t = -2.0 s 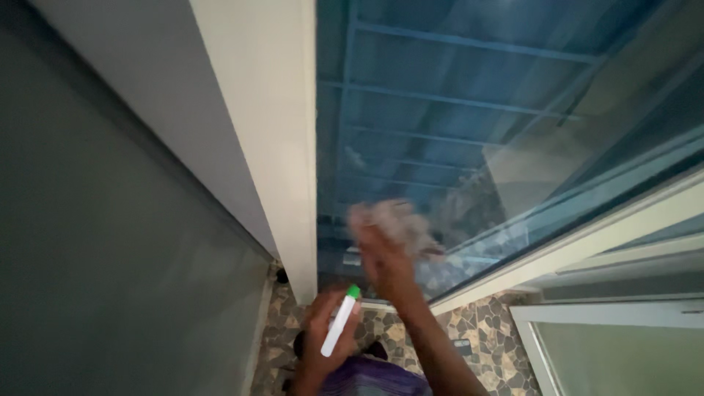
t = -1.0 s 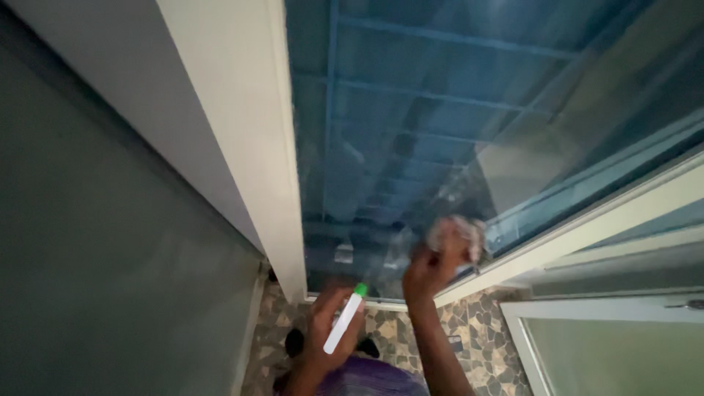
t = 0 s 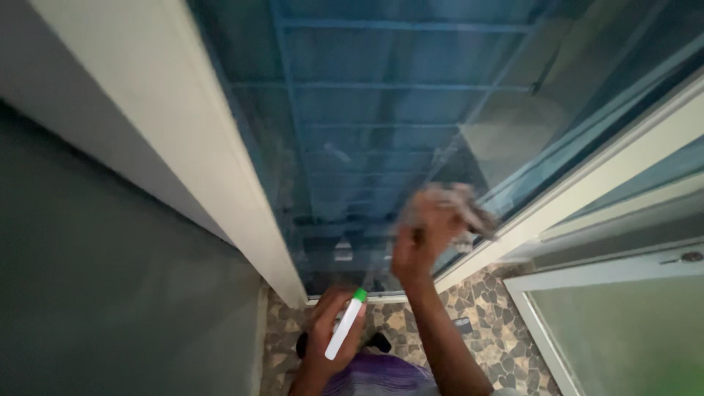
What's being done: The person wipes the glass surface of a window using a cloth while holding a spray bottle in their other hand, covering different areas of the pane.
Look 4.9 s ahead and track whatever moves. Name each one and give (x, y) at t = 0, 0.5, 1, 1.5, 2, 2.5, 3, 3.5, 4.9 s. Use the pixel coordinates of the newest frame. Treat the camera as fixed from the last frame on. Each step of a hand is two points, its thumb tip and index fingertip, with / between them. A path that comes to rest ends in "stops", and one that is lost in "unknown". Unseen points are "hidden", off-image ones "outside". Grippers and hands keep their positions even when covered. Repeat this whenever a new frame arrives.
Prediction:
checkered cloth: (455, 211) (469, 217) (456, 255) (503, 224) (475, 239) (447, 260) (416, 266) (469, 234) (389, 246)
white spray bottle with green nozzle: (344, 326) (346, 325) (364, 323) (368, 329) (361, 327) (359, 327) (357, 323) (352, 323) (339, 324)
left hand: (361, 305)/(360, 292) (362, 305)/(360, 291) (381, 314)/(380, 300) (385, 316)/(384, 300) (378, 313)/(377, 298) (377, 308)/(375, 297) (373, 310)/(371, 299) (366, 307)/(364, 297) (353, 306)/(350, 296)
right hand: (407, 223)/(418, 202) (426, 225)/(437, 202) (431, 257)/(452, 242) (461, 228)/(495, 214) (441, 246)/(465, 225) (423, 259)/(434, 237) (400, 265)/(403, 246) (427, 240)/(446, 219) (368, 261)/(365, 236)

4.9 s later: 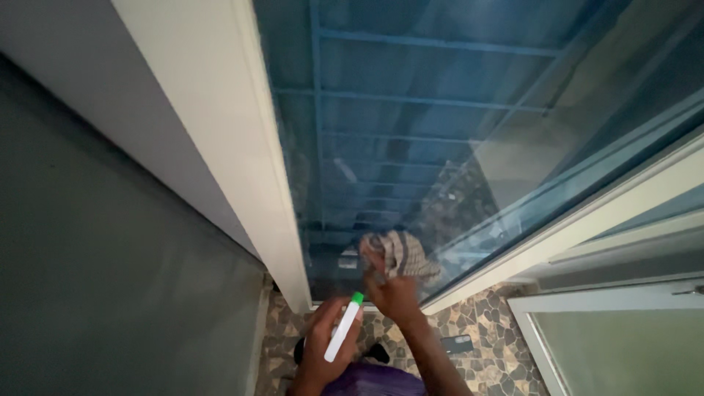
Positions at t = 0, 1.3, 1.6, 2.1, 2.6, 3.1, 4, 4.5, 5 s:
checkered cloth: (398, 255) (455, 243) (378, 257) (386, 239) (434, 250) (351, 259) (477, 258) (476, 254) (419, 267)
white spray bottle with green nozzle: (343, 329) (326, 335) (323, 330) (317, 330) (314, 328) (309, 339) (332, 331) (356, 338) (344, 340)
left hand: (358, 312)/(357, 302) (340, 315)/(339, 306) (337, 311)/(337, 302) (331, 310)/(331, 304) (328, 309)/(326, 302) (321, 314)/(321, 308) (348, 316)/(347, 310) (373, 325)/(371, 315) (360, 322)/(362, 311)
right hand: (376, 268)/(375, 243) (408, 251)/(427, 228) (363, 265)/(357, 246) (366, 249)/(360, 227) (400, 257)/(421, 236) (340, 266)/(332, 243) (446, 255)/(473, 241) (454, 253)/(485, 231) (398, 269)/(402, 249)

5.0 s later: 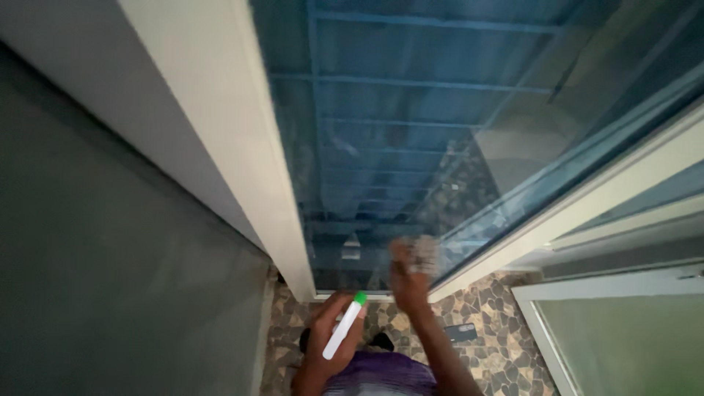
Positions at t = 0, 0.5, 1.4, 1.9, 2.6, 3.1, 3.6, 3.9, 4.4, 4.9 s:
checkered cloth: (418, 254) (399, 231) (454, 259) (427, 251) (494, 224) (485, 241) (455, 264) (450, 228) (467, 233) (487, 235)
white spray bottle with green nozzle: (344, 327) (343, 327) (349, 315) (364, 317) (352, 319) (347, 313) (348, 321) (353, 322) (346, 319) (339, 319)
left hand: (360, 309)/(362, 299) (360, 306)/(360, 295) (370, 298)/(371, 294) (386, 304)/(387, 300) (373, 303)/(374, 297) (367, 297)/(369, 292) (368, 301)/(368, 293) (369, 305)/(368, 294) (361, 304)/(362, 293) (356, 303)/(355, 292)
right hand: (397, 256)/(400, 236) (381, 242)/(375, 223) (427, 258)/(443, 238) (406, 260)/(408, 236) (450, 231)/(471, 214) (452, 246)/(477, 227) (423, 256)/(436, 234) (418, 241)/(428, 217) (427, 242)/(448, 219) (438, 244)/(469, 220)

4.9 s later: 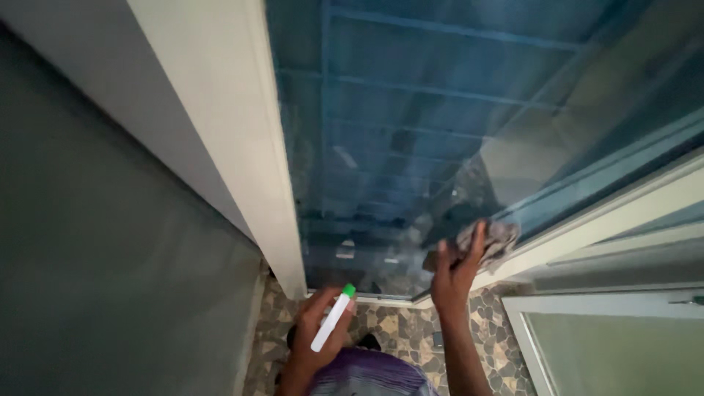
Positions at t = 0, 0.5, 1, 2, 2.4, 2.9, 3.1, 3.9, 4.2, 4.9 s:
checkered cloth: (486, 242) (456, 263) (408, 259) (416, 228) (424, 246) (406, 258) (439, 248) (360, 253) (401, 207) (446, 232)
white spray bottle with green nozzle: (332, 319) (325, 318) (325, 322) (321, 317) (319, 316) (313, 320) (306, 315) (301, 323) (301, 319) (326, 317)
left hand: (350, 304)/(350, 293) (343, 302)/(343, 292) (343, 303)/(344, 293) (338, 298)/(338, 288) (338, 300)/(339, 294) (330, 299)/(331, 293) (321, 297)/(320, 298) (316, 299)/(317, 292) (316, 295)/(315, 289) (344, 302)/(344, 291)
right hand: (436, 248)/(468, 226) (414, 265)/(438, 237) (378, 269)/(388, 240) (372, 238)/(392, 208) (381, 259)/(394, 228) (375, 270)/(379, 243) (402, 258)/(422, 233) (338, 269)/(331, 246) (360, 225)/(367, 198) (409, 240)/(422, 218)

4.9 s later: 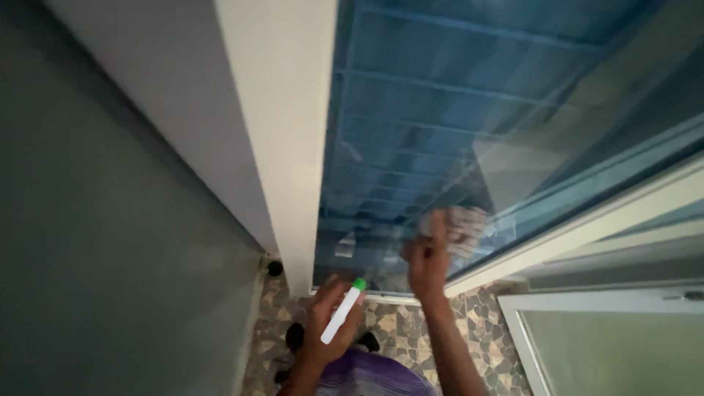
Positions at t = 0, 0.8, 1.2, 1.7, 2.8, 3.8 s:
checkered cloth: (458, 230) (488, 228) (416, 258) (394, 239) (429, 275) (498, 256)
white spray bottle with green nozzle: (342, 312) (353, 312) (352, 312) (354, 313) (372, 310) (369, 308)
left hand: (361, 297)/(360, 286) (372, 298)/(369, 292) (370, 297)/(368, 288) (372, 298)/(371, 289) (389, 300)/(388, 290) (389, 295)/(387, 290)
right hand: (420, 238)/(434, 215) (435, 229)/(464, 208) (395, 266)/(394, 243) (370, 261)/(370, 248) (414, 285)/(415, 261) (450, 256)/(480, 238)

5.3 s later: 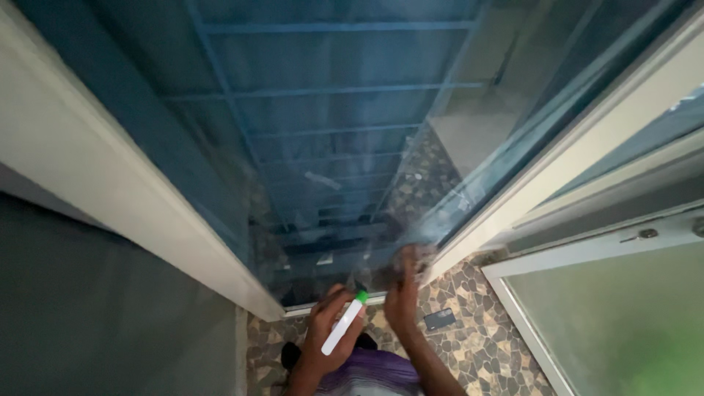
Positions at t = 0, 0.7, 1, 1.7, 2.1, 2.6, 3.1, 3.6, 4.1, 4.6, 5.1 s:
checkered cloth: (415, 262) (428, 257) (438, 223) (420, 225) (404, 256) (399, 259) (403, 242) (439, 241) (443, 242) (438, 251) (423, 258)
white spray bottle with green nozzle: (344, 324) (338, 330) (338, 330) (344, 333) (336, 329) (336, 326) (329, 323) (329, 321) stops
left hand: (364, 310)/(361, 301) (354, 313)/(353, 304) (356, 314)/(353, 304) (360, 311)/(359, 307) (352, 310)/(350, 303) (354, 306)/(351, 300) (348, 304)/(347, 299) (347, 304)/(345, 296) stops
right hand: (397, 273)/(406, 247) (395, 264)/(403, 237) (397, 241)/(410, 213) (384, 241)/(391, 212) (377, 273)/(381, 243) (370, 277)/(377, 247) (369, 263)/(376, 234) (392, 255)/(418, 224) (400, 255)/(429, 227) (403, 260)/(428, 232) (390, 267)/(405, 236)

